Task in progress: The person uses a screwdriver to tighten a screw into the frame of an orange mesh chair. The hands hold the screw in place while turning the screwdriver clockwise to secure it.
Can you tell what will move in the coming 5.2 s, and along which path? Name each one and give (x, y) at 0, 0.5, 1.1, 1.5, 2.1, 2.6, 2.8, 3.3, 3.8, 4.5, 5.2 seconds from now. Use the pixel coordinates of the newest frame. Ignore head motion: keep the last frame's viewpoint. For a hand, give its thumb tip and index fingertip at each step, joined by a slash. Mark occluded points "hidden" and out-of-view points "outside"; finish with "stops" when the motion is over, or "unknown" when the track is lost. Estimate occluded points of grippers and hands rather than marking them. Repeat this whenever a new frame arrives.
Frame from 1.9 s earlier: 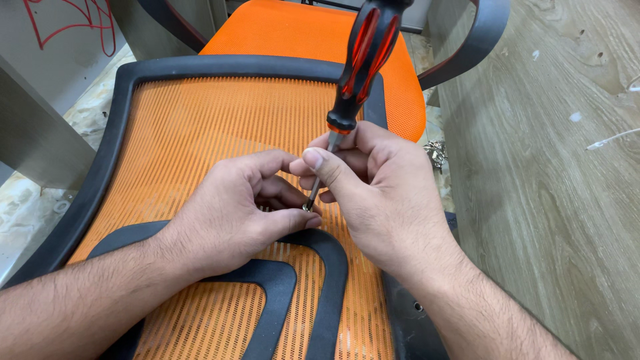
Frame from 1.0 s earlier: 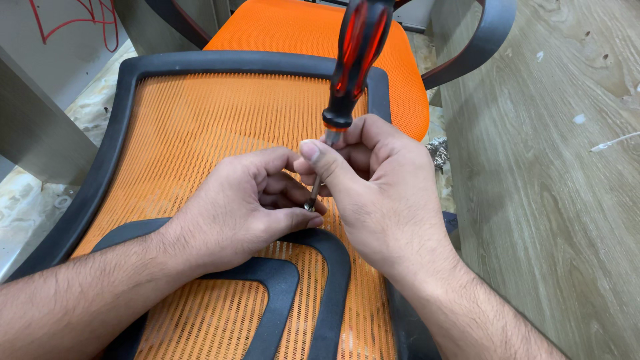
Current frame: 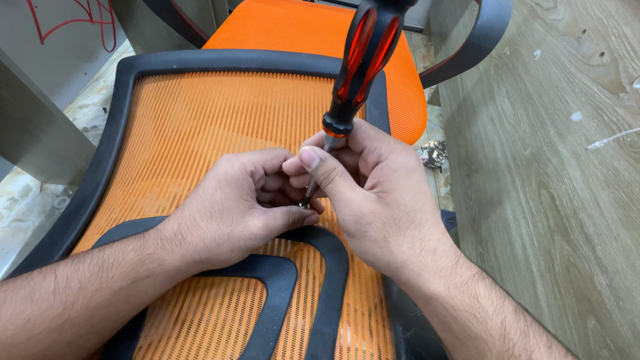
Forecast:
red and black screwdriver: (343, 110) (335, 110) (335, 108) (331, 111) (345, 112) (342, 111) (343, 109) (346, 106) (357, 99) (341, 111) (337, 111)
left hand: (307, 211)/(310, 191) (307, 212)/(314, 189) (310, 213)/(309, 196) (310, 214)/(313, 192) (309, 210)/(310, 196) (309, 209)/(313, 191) (308, 207)/(309, 191) (311, 205)/(314, 185) (308, 207)/(309, 184) (310, 206)/(317, 180) (309, 211)/(316, 189)
right hand: (308, 151)/(307, 156) (303, 158)/(311, 164) (305, 151)/(304, 160) (303, 164)/(318, 170) (306, 163)/(308, 162) (307, 158)/(309, 162) (310, 159)/(309, 161) (311, 156)/(317, 160) (318, 150)/(319, 151) (306, 158)/(315, 158) (307, 156)/(315, 157)

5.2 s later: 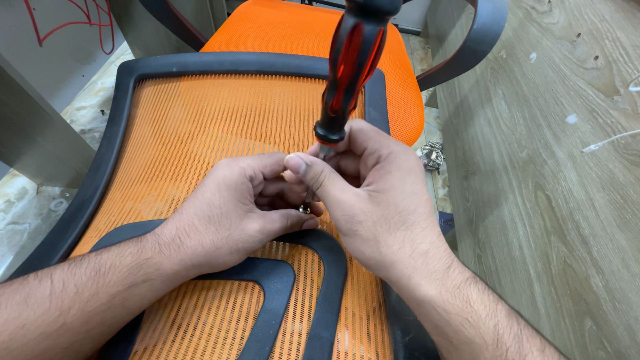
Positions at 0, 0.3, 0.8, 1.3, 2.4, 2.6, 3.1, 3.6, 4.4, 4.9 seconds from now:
red and black screwdriver: (334, 116) (336, 118) (335, 112) (335, 124) (333, 119) (331, 120) (335, 122) (329, 121) (328, 128) (328, 130)
left hand: (307, 215)/(314, 193) (306, 217)/(313, 192) (308, 216)/(303, 199) (305, 218)/(317, 193) (307, 221)/(311, 202) (305, 223)/(312, 203) (307, 218)/(310, 194) (308, 226)/(313, 203) (306, 224)/(317, 201) (312, 223)/(318, 205)
right hand: (304, 161)/(313, 161) (309, 161)/(316, 167) (309, 152)/(303, 159) (305, 165)/(310, 173) (306, 161)/(301, 167) (306, 166)/(303, 169) (301, 170)/(303, 170) (303, 170)/(303, 173) (302, 174)/(301, 178) (303, 173)/(298, 173)

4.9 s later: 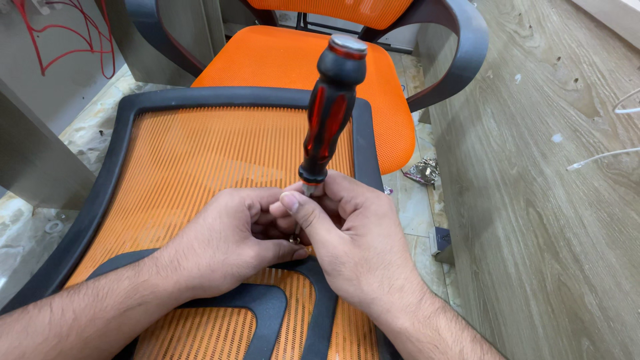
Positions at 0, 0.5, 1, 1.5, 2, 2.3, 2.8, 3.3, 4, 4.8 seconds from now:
red and black screwdriver: (317, 158) (330, 161) (326, 155) (331, 152) (318, 161) (316, 157) (330, 160) (323, 159) (328, 153) (325, 149)
left hand: (304, 247)/(310, 228) (300, 249)/(302, 238) (299, 245)/(303, 228) (295, 245)/(307, 223) (297, 244)/(303, 230) (298, 248)/(306, 228) (294, 245)/(308, 222) (291, 244)/(305, 221) stops
right hand: (294, 199)/(290, 199) (296, 201)/(296, 204) (296, 198)/(296, 201) (297, 197)/(297, 195) (290, 203)/(295, 202) (291, 196)/(295, 198) (294, 192)/(292, 190) (293, 192)/(295, 195) (297, 188)/(303, 191) (301, 190)/(303, 186)

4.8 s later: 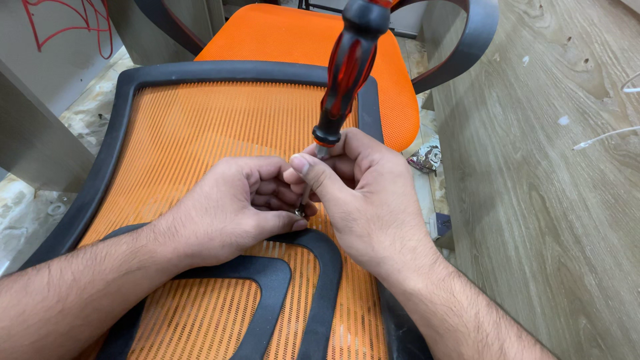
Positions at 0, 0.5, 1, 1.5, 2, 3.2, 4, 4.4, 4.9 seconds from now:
red and black screwdriver: (331, 120) (326, 125) (325, 124) (330, 123) (329, 125) (332, 111) (327, 107) (334, 98) (327, 105)
left hand: (296, 219)/(305, 199) (300, 218)/(303, 204) (300, 219)/(309, 201) (300, 218)/(309, 199) (297, 217)/(300, 200) (303, 213)/(308, 195) (300, 219)/(309, 201) (310, 228)/(307, 203) (312, 230)/(309, 217)
right hand: (305, 162)/(307, 160) (302, 168)/(298, 159) (302, 172)/(312, 172) (302, 166)/(297, 163) (299, 167)/(305, 169) (305, 159)/(311, 163) (304, 160)/(319, 163) (307, 147)/(314, 150) (304, 152)/(315, 160)

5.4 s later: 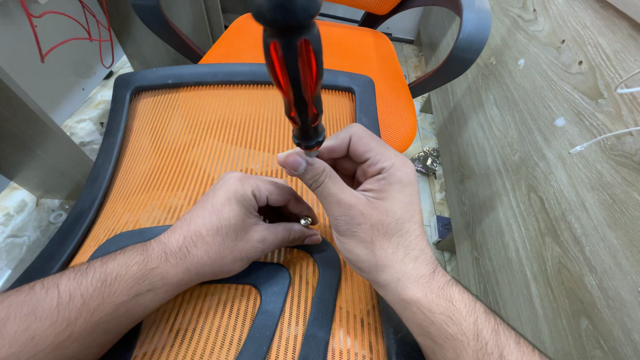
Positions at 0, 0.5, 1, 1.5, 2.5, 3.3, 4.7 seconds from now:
red and black screwdriver: (306, 120) (289, 121) (302, 121) (311, 117) (304, 126) (323, 118) (301, 141)
left hand: (315, 237)/(306, 220) (317, 237)/(310, 221) (316, 237)/(312, 221) (317, 237)/(312, 220) (318, 238)/(315, 226) (317, 240)/(308, 233) (312, 240)/(313, 222)
right hand: (297, 159)/(306, 168) (289, 165)/(292, 170) (290, 165)/(290, 172) (298, 161)/(297, 174) (287, 173)/(309, 185) (300, 167)/(302, 167) (298, 187)/(315, 189)

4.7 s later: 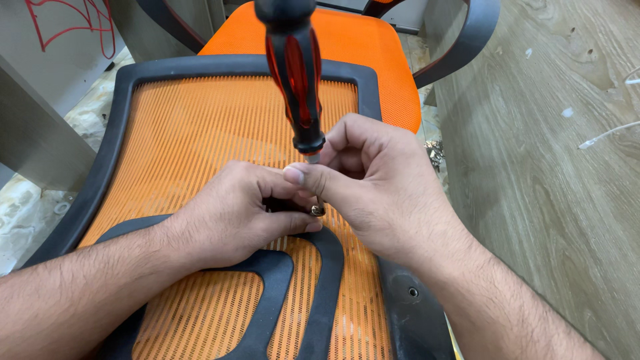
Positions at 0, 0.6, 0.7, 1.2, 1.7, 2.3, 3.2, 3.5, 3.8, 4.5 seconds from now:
red and black screwdriver: (305, 124) (320, 105) (321, 107) (341, 103) (340, 110) (333, 106) (331, 109) (331, 110) (330, 111) (336, 117)
small metal screw: (317, 210) (312, 206) (310, 206) (307, 203) (306, 203) (305, 202) (308, 203) (306, 205) stops
left hand: (315, 226)/(317, 209) (308, 222)/(308, 203) (308, 220)/(310, 203) (305, 217)/(307, 200) (306, 217)/(316, 195) (306, 216)/(304, 209) (307, 217)/(315, 197) (309, 219)/(313, 203) (307, 218)/(310, 205) (307, 216)/(310, 209)
right hand: (301, 171)/(319, 173) (303, 146)/(306, 140) (304, 146)/(307, 140) (305, 138)/(305, 131) (309, 145)/(311, 142) (304, 145)/(307, 143) (302, 148)/(307, 146) (305, 151)/(310, 151) (302, 155)/(309, 151) (300, 160)/(313, 162)

